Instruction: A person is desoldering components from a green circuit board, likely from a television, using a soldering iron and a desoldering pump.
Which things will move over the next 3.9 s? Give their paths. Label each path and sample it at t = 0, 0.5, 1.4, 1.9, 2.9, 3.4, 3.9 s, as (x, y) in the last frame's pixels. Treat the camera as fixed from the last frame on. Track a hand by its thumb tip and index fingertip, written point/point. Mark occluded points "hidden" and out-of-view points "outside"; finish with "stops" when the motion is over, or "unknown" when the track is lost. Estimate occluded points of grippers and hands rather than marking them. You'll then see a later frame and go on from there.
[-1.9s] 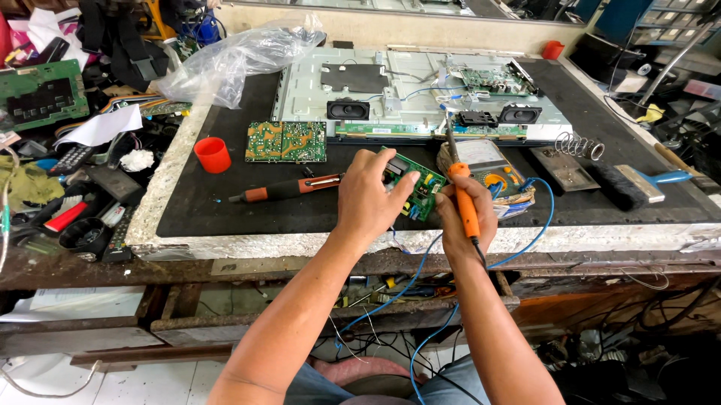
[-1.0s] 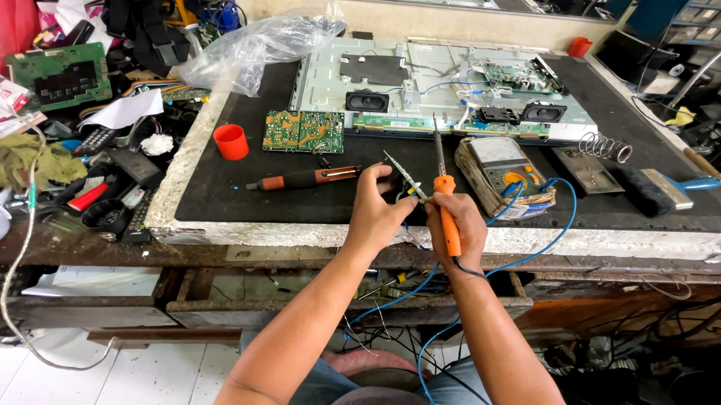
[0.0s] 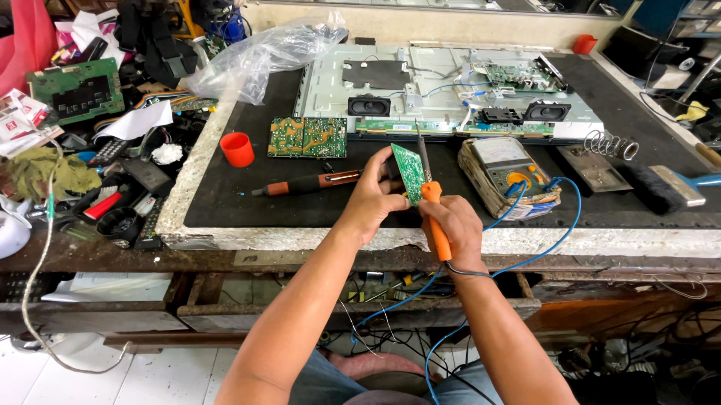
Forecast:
orange soldering iron: (431, 197) (467, 261) (447, 264) (447, 263) (455, 258) (452, 258) (447, 262)
right hand: (428, 207)/(419, 203) (478, 289)/(477, 264) (454, 292)/(454, 267) (452, 291)/(453, 266) (469, 285)/(464, 260) (462, 282)/(460, 260) (451, 288)/(454, 265)

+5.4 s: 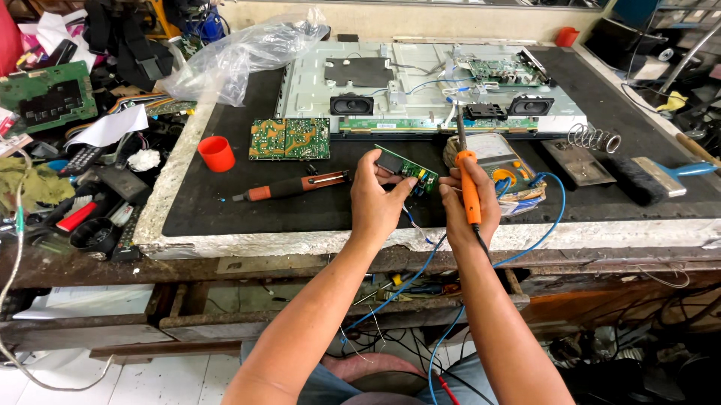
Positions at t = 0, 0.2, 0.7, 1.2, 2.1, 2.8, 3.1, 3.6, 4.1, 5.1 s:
small green circuit board: (408, 172) (406, 171) (391, 191) (388, 195) stops
orange soldering iron: (465, 166) (463, 165) (430, 195) (443, 210) (511, 263) (433, 262) (404, 276) (411, 282) (422, 280) (490, 282)
thin silver solder wire: (349, 342) (349, 342) (349, 342) (349, 342) (344, 325) (335, 294) (372, 309) (381, 311) (377, 319) (343, 351)
left hand: (412, 182)/(377, 154) (411, 182)/(377, 153) (375, 189)/(359, 202) (368, 211)/(347, 221) (327, 316)/(322, 317) (327, 278)/(327, 283) (371, 273)/(369, 255) (380, 298)/(377, 289) (362, 268)/(356, 273) (327, 292)/(333, 277)
right hand: (445, 186)/(471, 160) (443, 185)/(470, 159) (410, 214)/(423, 192) (423, 233)/(441, 209) (497, 300)/(507, 276) (416, 292)/(422, 281) (371, 320)/(388, 292) (389, 318)/(398, 305) (398, 311)/(410, 304) (459, 308)/(476, 302)

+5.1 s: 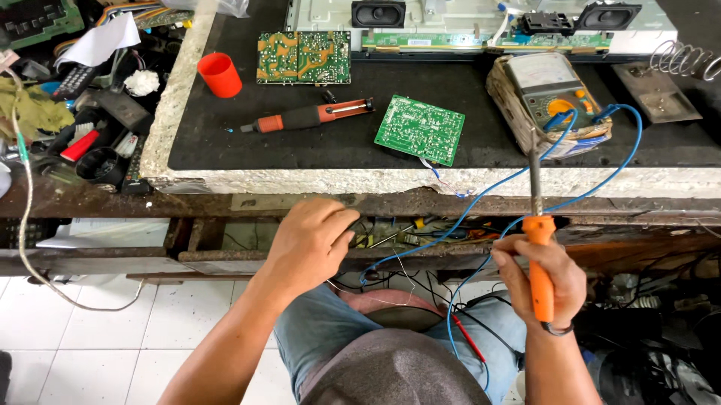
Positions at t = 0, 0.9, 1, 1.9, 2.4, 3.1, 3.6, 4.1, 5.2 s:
small green circuit board: (420, 130) (420, 130) (420, 130) (420, 130) (420, 130) (424, 127) (418, 101) (417, 99) (419, 90)
orange soldering iron: (539, 231) (474, 239) (475, 239) (502, 168) (498, 214) (483, 138) (475, 94) (488, 130) (546, 164)
thin silver solder wire: (366, 295) (353, 278) (347, 275) (409, 252) (375, 294) (402, 217) (410, 209) (422, 225) (392, 182)
wooden tool drawer: (355, 245) (355, 245) (355, 245) (355, 245) (367, 252) (408, 211) stops
left hand: (349, 232)/(356, 218) (332, 255)/(336, 248) (331, 242)/(338, 244) (436, 203)/(433, 214) (365, 247)/(363, 241) (393, 138)/(393, 122) (395, 110)/(393, 105) (443, 179)/(444, 188) (426, 118)/(423, 126)
right hand: (497, 256)/(519, 252) (448, 270)/(463, 262) (450, 270)/(462, 261) (460, 197)/(484, 181) (452, 227)/(472, 220) (445, 167)/(460, 148) (453, 125)/(455, 103) (457, 163)/(477, 140) (556, 176)/(569, 165)

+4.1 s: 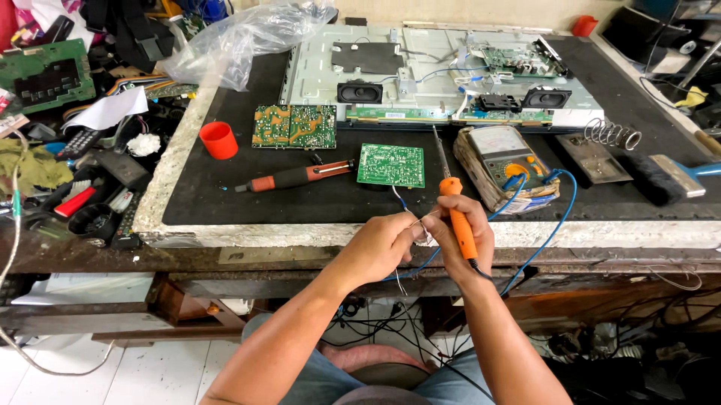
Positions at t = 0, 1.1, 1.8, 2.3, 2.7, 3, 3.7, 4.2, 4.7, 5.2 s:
orange soldering iron: (452, 191) (506, 220) (489, 236) (487, 235) (484, 237) (476, 238) (462, 242) (460, 238) (460, 240) (461, 244)
thin silver solder wire: (399, 276) (366, 265) (365, 264) (365, 264) (367, 265) (363, 263) stops
left hand: (416, 234)/(418, 242) (399, 181)/(397, 188) (399, 184)/(400, 197) (404, 181)/(402, 196) (402, 182)/(399, 196) (394, 183)/(393, 191) (383, 191)/(383, 197) stops
right hand: (427, 219)/(444, 200) (514, 230)/(525, 220) (500, 243)/(509, 242) (498, 245)/(506, 238) (496, 248)/(503, 237) (487, 250)/(495, 238) (470, 254)/(478, 243) (469, 251)/(475, 239) (466, 254)/(475, 240) (467, 259)/(476, 244)

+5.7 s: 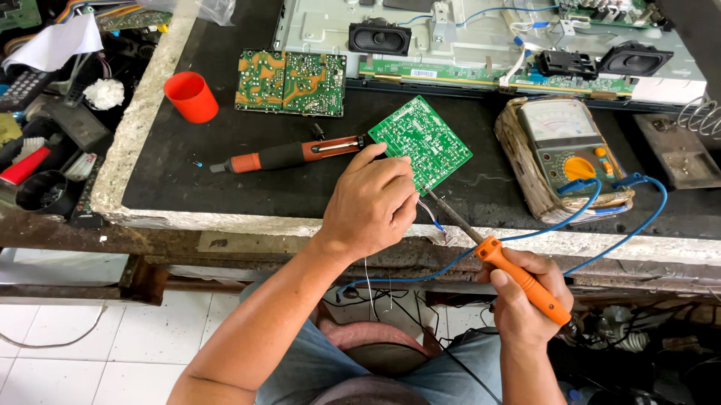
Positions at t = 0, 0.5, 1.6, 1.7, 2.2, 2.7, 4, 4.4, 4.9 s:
thin silver solder wire: (367, 276) (364, 276) (355, 284) stops
left hand: (409, 186)/(404, 197) (394, 183)/(391, 206) (412, 199)/(380, 129) (418, 197)/(381, 128) (421, 200)/(386, 136) (419, 198)/(386, 136) (421, 198)/(393, 142) stops

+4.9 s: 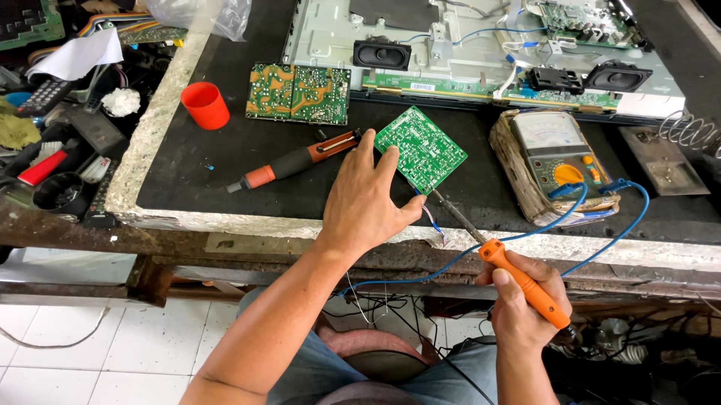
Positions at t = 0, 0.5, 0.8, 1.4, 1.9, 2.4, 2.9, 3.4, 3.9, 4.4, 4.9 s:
small green circuit board: (419, 151) (419, 149) (422, 148) (434, 143) (435, 139) (431, 140) (430, 140) (429, 143) (415, 152) stops
orange soldering iron: (495, 253) (495, 244) (500, 238) (519, 239) (499, 245) (485, 249) (482, 250) (491, 251) (523, 261) (532, 266) (523, 263)
left hand: (421, 200)/(393, 152) (414, 201)/(394, 147) (415, 189)/(382, 129) (433, 179)/(407, 108) (432, 176)/(411, 110) (430, 175)/(404, 111) (425, 178)/(404, 112) (421, 172)/(401, 113) (386, 172)/(381, 137) (428, 202)/(428, 214) (300, 133)/(288, 134)
right hand: (503, 273)/(513, 259) (503, 261)/(511, 245) (510, 254)/(515, 239) (532, 255)/(536, 244) (510, 265)/(516, 252) (492, 272)/(502, 256) (487, 274)/(499, 256) (498, 275)/(508, 258) (528, 291)/(544, 272) (537, 293)/(555, 275) (527, 293)/(543, 271)

